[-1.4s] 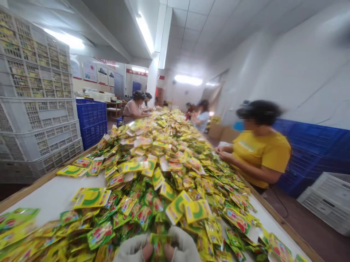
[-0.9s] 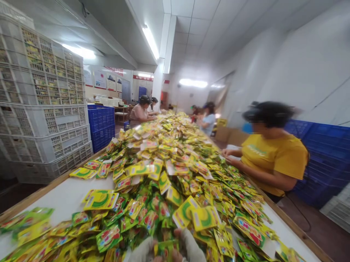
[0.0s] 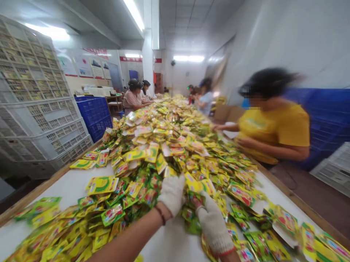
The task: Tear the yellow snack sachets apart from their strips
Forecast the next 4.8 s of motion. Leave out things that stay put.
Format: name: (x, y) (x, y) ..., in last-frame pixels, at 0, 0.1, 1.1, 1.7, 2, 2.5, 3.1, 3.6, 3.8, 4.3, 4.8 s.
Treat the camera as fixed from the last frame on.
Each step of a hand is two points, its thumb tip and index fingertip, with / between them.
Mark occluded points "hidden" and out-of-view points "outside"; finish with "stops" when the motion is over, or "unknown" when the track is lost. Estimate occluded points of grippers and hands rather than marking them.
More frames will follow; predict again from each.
small yellow-green snack carton: (174, 177) (171, 175) (161, 221) (167, 224) (168, 222) (170, 221) (167, 225) (169, 236) (171, 233) (167, 235) (193, 235)
bunch of yellow-green snack sachets: (195, 199) (197, 197) (178, 214) (179, 218) hidden hidden hidden hidden hidden hidden hidden
left hand: (180, 193)/(180, 174) (179, 190)/(178, 171) (156, 233)/(157, 205) (161, 230)/(163, 211) (164, 232)/(166, 211) (169, 220)/(167, 203) (167, 225)/(165, 211) (176, 251)/(175, 253) (180, 258)/(173, 252) (176, 245)/(174, 248) (177, 249)/(169, 253)
right hand: (193, 197)/(192, 190) (193, 195)/(192, 189) (175, 209)/(172, 207) (176, 215)/(173, 216) (176, 220)/(169, 208) (175, 211)/(178, 206) (173, 217)/(176, 216) (172, 221)/(164, 214) (172, 213)/(167, 213) (172, 225)/(164, 209) (196, 221)/(182, 215)

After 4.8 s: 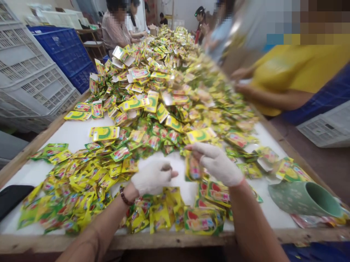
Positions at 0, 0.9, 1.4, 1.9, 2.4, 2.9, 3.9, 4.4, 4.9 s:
small yellow-green snack carton: (193, 166) (230, 171) stops
small yellow-green snack carton: (105, 133) (105, 133) (105, 133) (105, 133) (105, 133) (105, 133) (105, 133) (105, 133) (129, 133)
bunch of yellow-green snack sachets: hidden hidden (168, 167) (169, 160) (170, 161) (170, 157) (171, 156) (178, 160) (172, 162)
left hand: (178, 175)/(171, 177) (159, 157)/(161, 157) (166, 159)/(168, 157) (165, 154)/(163, 150) (169, 155)/(167, 162) (163, 150)/(163, 154) (169, 153)/(165, 155) (147, 148)/(149, 146) (125, 136)/(128, 133)
right hand: (197, 157)/(184, 153) (186, 165)/(185, 162) (174, 166)/(171, 164) (167, 165)/(170, 162) (170, 160)/(173, 160) (176, 158)/(179, 157) (179, 151)/(182, 157) (175, 157)/(176, 157) (175, 159)/(173, 156)

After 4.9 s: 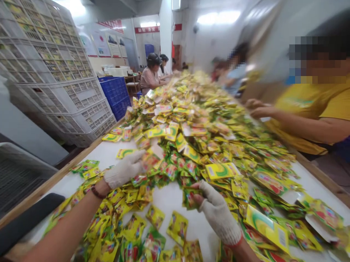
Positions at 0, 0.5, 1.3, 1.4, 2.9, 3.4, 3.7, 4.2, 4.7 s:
small yellow-green snack carton: (151, 158) (179, 195) (183, 203) (183, 202) (186, 202) (184, 210) (187, 206) (187, 209) (184, 209)
left hand: (149, 162)/(151, 159) (177, 200)/(178, 181) (177, 210)/(181, 194) (177, 210)/(181, 193) (189, 205)/(191, 195) (188, 204)/(186, 194) (195, 220)/(201, 206) (196, 233)/(193, 225) (191, 231)/(196, 226)
right hand: (194, 194)/(192, 190) (196, 185)/(197, 186) (197, 197)/(195, 203) (197, 198)/(195, 204) (189, 201)/(190, 208) (189, 196)/(193, 202) (194, 194)/(198, 181) (192, 194)/(182, 192) (192, 204)/(178, 189)

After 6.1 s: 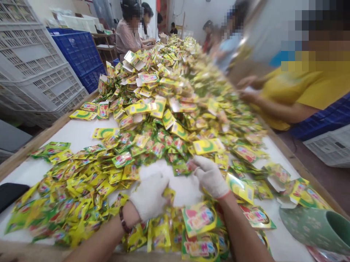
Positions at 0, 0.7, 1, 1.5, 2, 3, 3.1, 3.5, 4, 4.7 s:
small yellow-green snack carton: (208, 146) (208, 146) (208, 146) (208, 146) (201, 146) (169, 163) (168, 165) (168, 171) (171, 171) (175, 175)
bunch of yellow-green snack sachets: (168, 195) (172, 173) (171, 175) (174, 172) (222, 152) (181, 170) (180, 172) (185, 168) (183, 167) hidden
left hand: (166, 196)/(165, 190) (166, 168)/(167, 165) (167, 166)/(168, 166) (174, 173)/(170, 169) (198, 148)/(197, 137) (160, 170)/(163, 155) (160, 172)/(163, 157) (162, 175)/(164, 166) (164, 175)/(167, 164) (173, 179)/(172, 171)
right hand: (191, 163)/(189, 167) (184, 171)/(185, 169) (184, 174)/(182, 174) (174, 174)/(176, 166) (220, 148)/(217, 144) (178, 166)/(178, 165) (179, 165)/(180, 165) (185, 166)/(186, 164) (185, 167)/(187, 169) (177, 178)/(177, 182)

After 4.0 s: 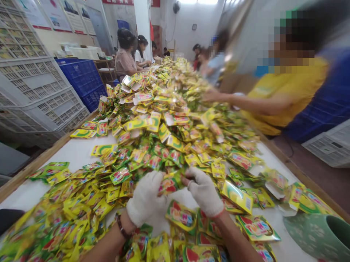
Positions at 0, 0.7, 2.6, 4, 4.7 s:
small yellow-green snack carton: (168, 185) (172, 188) (172, 196) (201, 229) (201, 229)
bunch of yellow-green snack sachets: hidden hidden hidden (195, 160) (178, 177)
left hand: (162, 190)/(165, 178) (170, 193)/(170, 184) (185, 213)/(180, 207) (171, 160)/(171, 161) (174, 173)/(166, 177)
right hand: (182, 179)/(183, 181) (174, 191)/(174, 196) (172, 185)/(168, 182) (194, 164)/(195, 162) (176, 176)/(178, 169)

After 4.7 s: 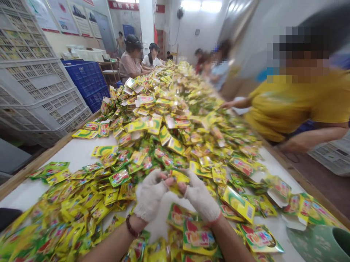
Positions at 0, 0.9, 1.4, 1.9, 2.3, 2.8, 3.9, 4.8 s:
small yellow-green snack carton: (176, 146) (170, 173) (167, 187) (172, 189) (171, 185) (176, 187) (174, 187) (175, 195)
bunch of yellow-green snack sachets: (178, 181) (190, 177) (186, 186) (181, 186) hidden hidden hidden hidden
left hand: (174, 177)/(166, 181) (169, 180)/(171, 163) (164, 194)/(164, 177) (171, 196)/(167, 182) (165, 192)/(165, 177) (175, 189)/(175, 178) (179, 198)/(180, 186) (182, 206)/(184, 197)
right hand: (176, 180)/(178, 172) (186, 177)/(183, 168) (182, 185)/(182, 181) (185, 183)/(187, 190) (180, 186)/(177, 189) (179, 184)/(179, 182) (178, 185)/(182, 164) (180, 184)/(175, 182)

